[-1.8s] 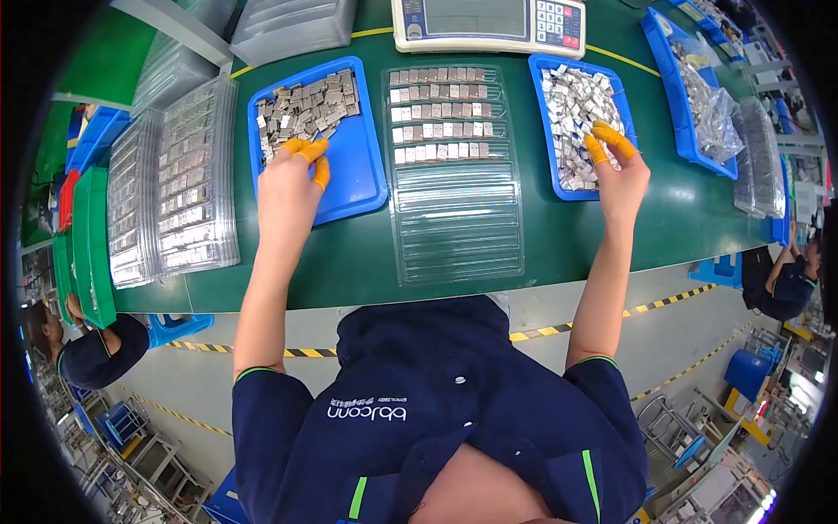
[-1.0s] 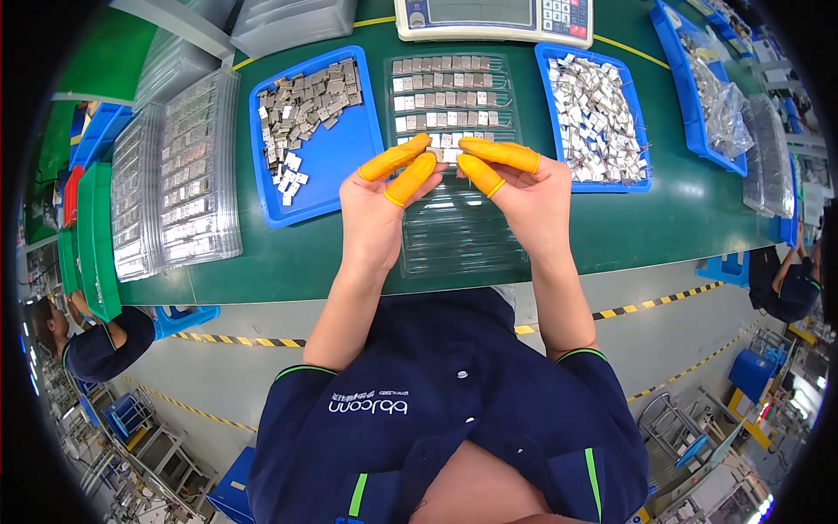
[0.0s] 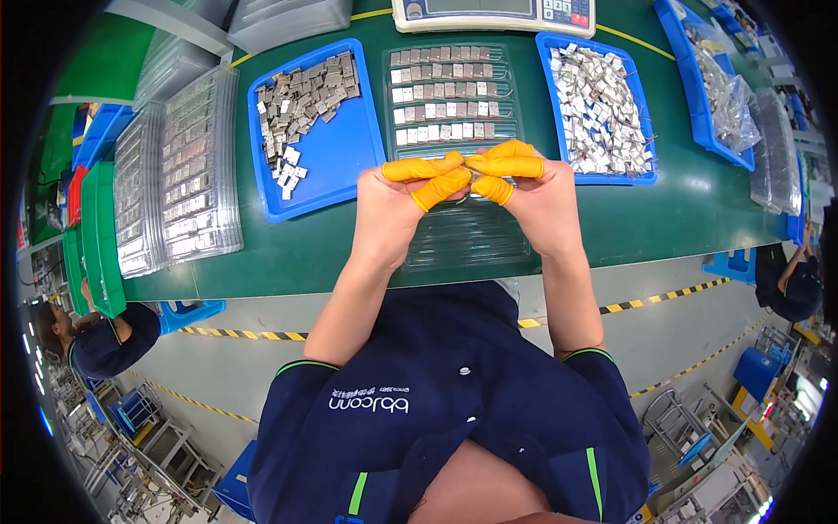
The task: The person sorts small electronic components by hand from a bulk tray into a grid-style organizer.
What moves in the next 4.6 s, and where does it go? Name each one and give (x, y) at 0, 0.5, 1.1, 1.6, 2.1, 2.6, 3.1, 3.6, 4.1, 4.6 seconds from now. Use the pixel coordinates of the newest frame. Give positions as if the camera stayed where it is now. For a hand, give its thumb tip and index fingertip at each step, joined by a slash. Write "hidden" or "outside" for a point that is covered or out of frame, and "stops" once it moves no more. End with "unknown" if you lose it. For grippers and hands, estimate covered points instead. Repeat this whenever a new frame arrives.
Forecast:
small metal shell: (467, 173) (468, 175) (468, 177) (460, 189) (455, 175) (461, 175) (469, 193) (484, 191) (510, 193) (497, 139)
left hand: (455, 179)/(456, 160) (454, 188)/(451, 192) (455, 190)/(451, 174) (450, 197)/(447, 185) (449, 176)/(448, 170) (457, 175)/(455, 167) (457, 186)/(456, 180) (472, 195)/(469, 186) (493, 207)/(490, 193) (487, 150)/(483, 138)
right hand: (472, 189)/(471, 164) (469, 195)/(468, 174) (481, 197)/(485, 174) (499, 198)/(488, 184) (468, 183)/(467, 163) (472, 188)/(471, 158) (489, 207)/(479, 185) (493, 196)/(488, 176) (524, 210)/(501, 206) (513, 159)/(515, 141)

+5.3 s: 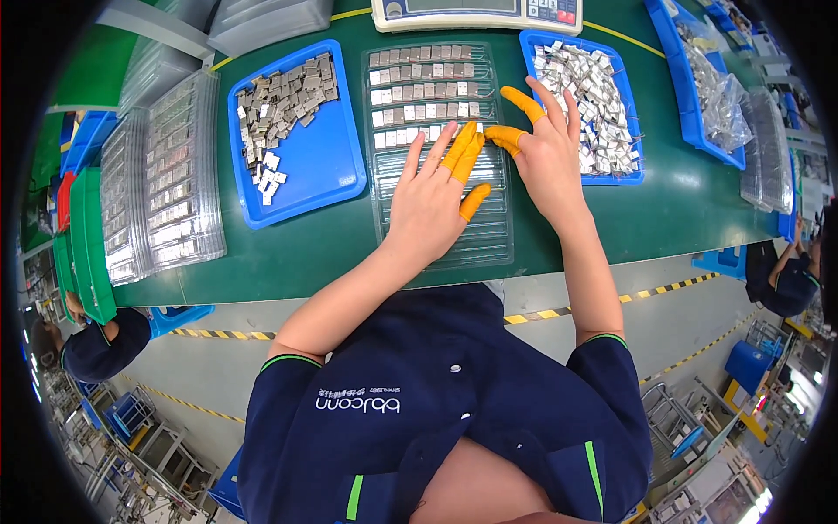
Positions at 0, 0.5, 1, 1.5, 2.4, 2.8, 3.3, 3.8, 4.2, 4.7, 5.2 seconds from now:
small metal shell: (479, 128) (463, 109) stops
small metal shell: hidden hidden hidden hidden (282, 124) (378, 151) (409, 178) (410, 176) (405, 179) (402, 179) (408, 206)
white connector insert with wire: hidden hidden hidden (617, 131) (598, 107) (406, 143) (408, 173) (421, 175) (418, 184) (415, 182) (415, 211)
left hand: (484, 189)/(475, 143) (456, 273)/(476, 225) (449, 261)/(475, 243) (260, 146)/(249, 125) (277, 141)/(274, 121) (361, 163)/(367, 142) (409, 200)/(406, 173) (400, 194)/(404, 174) (388, 193)/(395, 178) (384, 194)/(389, 178) (388, 212)/(399, 199)
right hand: (515, 145)/(507, 135) (587, 133)/(602, 118) (596, 140)/(605, 124) (625, 143)/(627, 130) (594, 124)/(598, 111) (420, 157)/(416, 133) (426, 184)/(422, 165) (442, 182)/(441, 162) (428, 192)/(427, 177) (432, 190)/(431, 172) (409, 216)/(404, 189)

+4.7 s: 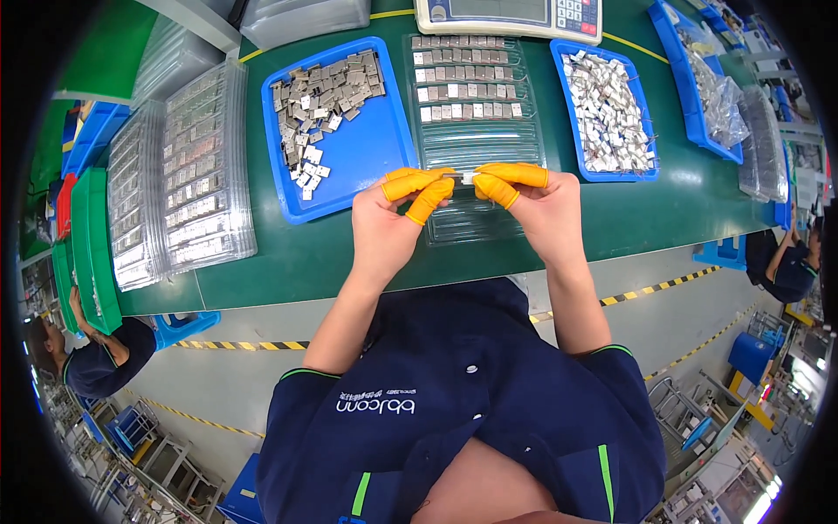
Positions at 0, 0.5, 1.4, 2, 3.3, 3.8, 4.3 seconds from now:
small metal shell: (454, 176) (463, 201) (452, 182) (444, 164) hidden (434, 133) (434, 133)
white connector insert with wire: (469, 178) (472, 205) hidden hidden hidden hidden hidden
left hand: (439, 189)/(442, 174) (444, 206)/(454, 195) (441, 179)/(443, 178) (439, 169)/(446, 168) (448, 234)/(452, 216) (322, 138)/(312, 128) (328, 121)/(327, 117)
right hand: (486, 186)/(483, 169) (470, 209)/(461, 184) (466, 198)/(461, 165) (464, 176)/(464, 160) (349, 141)/(332, 110) (590, 106)/(597, 90) (605, 124)/(612, 114)

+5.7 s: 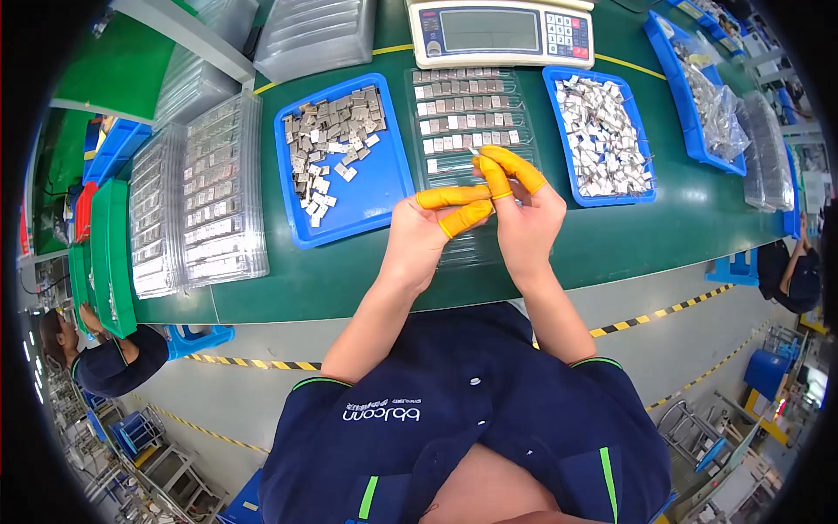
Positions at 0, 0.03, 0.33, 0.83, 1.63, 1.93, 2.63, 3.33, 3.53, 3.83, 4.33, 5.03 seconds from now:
small metal shell: (487, 200) (487, 198) (462, 180) (457, 177) (465, 190) (465, 186) (460, 187) (461, 209) (445, 193) (440, 166) stops
white connector insert with wire: (474, 152) (474, 153) (484, 161) (468, 173) (478, 185) (476, 185) (470, 186) (468, 214) hidden hidden hidden hidden
left hand: (478, 211)/(479, 187) (478, 211)/(478, 185) (456, 190)/(457, 165) (449, 188)/(447, 171) (448, 199)/(448, 179) (450, 195)/(452, 175) (449, 199)/(447, 176) (452, 217)/(455, 199) (438, 209)/(438, 186) (364, 195)/(361, 180) (361, 152)/(347, 143) (360, 142)/(353, 127)
right hand: (489, 172)/(492, 148) (487, 172)/(491, 147) (491, 175)/(490, 151) (483, 188)/(486, 166) (484, 196)/(483, 176) (487, 192)/(485, 174) (484, 192)/(483, 174) (469, 222)/(460, 201) (458, 211)/(455, 194) (458, 168)/(454, 160) (582, 151)/(591, 133) (613, 156)/(617, 144)

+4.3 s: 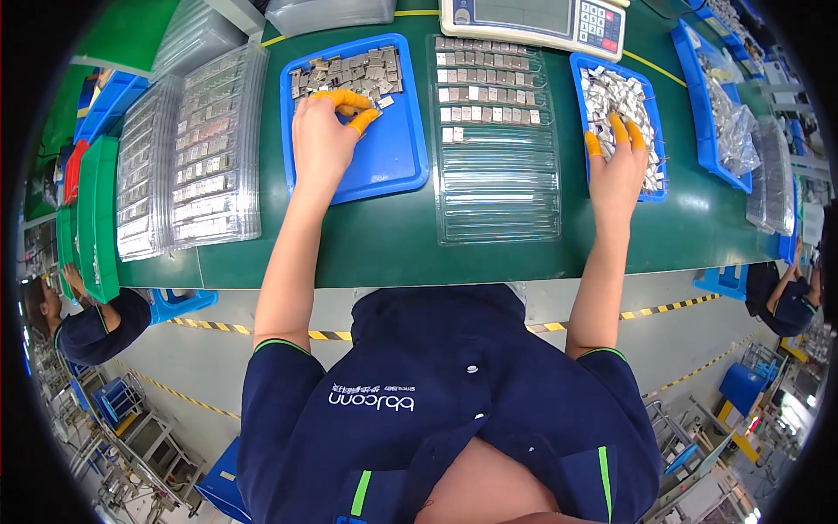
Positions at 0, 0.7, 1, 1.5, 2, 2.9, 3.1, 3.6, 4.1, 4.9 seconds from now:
small metal shell: hidden hidden (393, 98) (412, 113) (461, 149) (471, 182) (472, 158) (463, 164) (454, 160) (468, 134)
white connector insert with wire: hidden (620, 133) (584, 124) (562, 137) (473, 146) (477, 184) hidden hidden hidden hidden
left hand: (370, 114)/(355, 102) (370, 103)/(364, 87) (388, 108)/(375, 87) (412, 127)/(408, 108) (454, 166)/(457, 138) (458, 187)/(463, 169) (462, 162)/(463, 150) (460, 175)/(460, 170) (450, 167)/(458, 165) (362, 123)/(343, 110)
right hand: (599, 141)/(610, 125) (629, 151)/(635, 140) (592, 141)/(596, 124) (572, 150)/(576, 133) (491, 160)/(492, 138) (482, 189)/(477, 171) (486, 175)/(482, 156) (488, 183)/(482, 155) (477, 176)/(478, 158) (568, 127)/(573, 114)

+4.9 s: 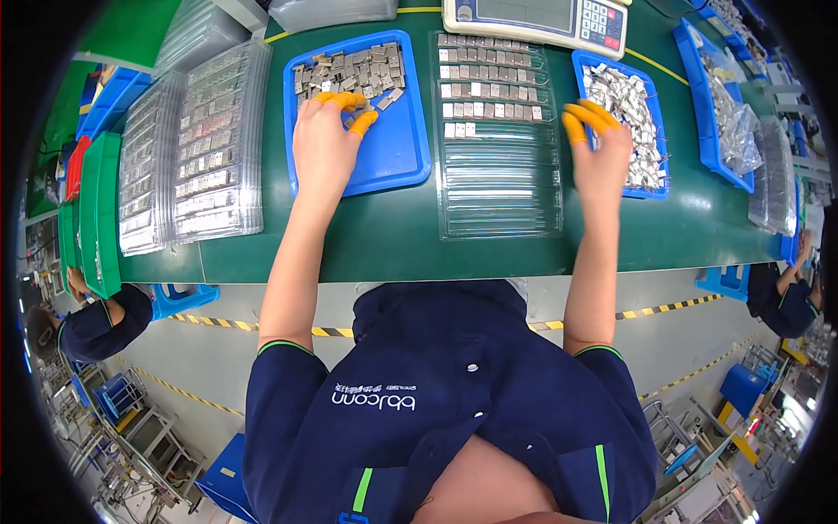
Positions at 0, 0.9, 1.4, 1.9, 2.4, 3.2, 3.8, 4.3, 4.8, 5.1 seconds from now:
small metal shell: hidden (395, 124) (441, 140) (457, 154) (463, 163) (481, 132) stops
small metal shell: hidden hidden hidden hidden hidden hidden hidden hidden (388, 105) (398, 120)
white connector insert with wire: hidden (597, 125) (536, 127) (470, 154) (474, 163) hidden hidden hidden hidden hidden
white connector insert with wire: hidden hidden hidden hidden hidden hidden hidden (611, 127) (589, 128) (552, 127)
left hand: (366, 118)/(347, 105) (390, 135)/(388, 114) (435, 151)/(433, 129) (443, 157)/(443, 136) (452, 166)/(450, 147) (373, 134)/(373, 116) (377, 111)/(363, 99) (387, 110)/(378, 93) (384, 114)/(374, 97) (393, 127)/(389, 109)
right hand: (571, 124)/(576, 111) (599, 137)/(609, 129) (538, 143)/(548, 131) (485, 170)/(484, 143) (487, 176)/(486, 152) (495, 134)/(496, 125) (609, 150)/(613, 137) (616, 145)/(619, 142) (591, 137)/(597, 126) (561, 138)/(565, 116)

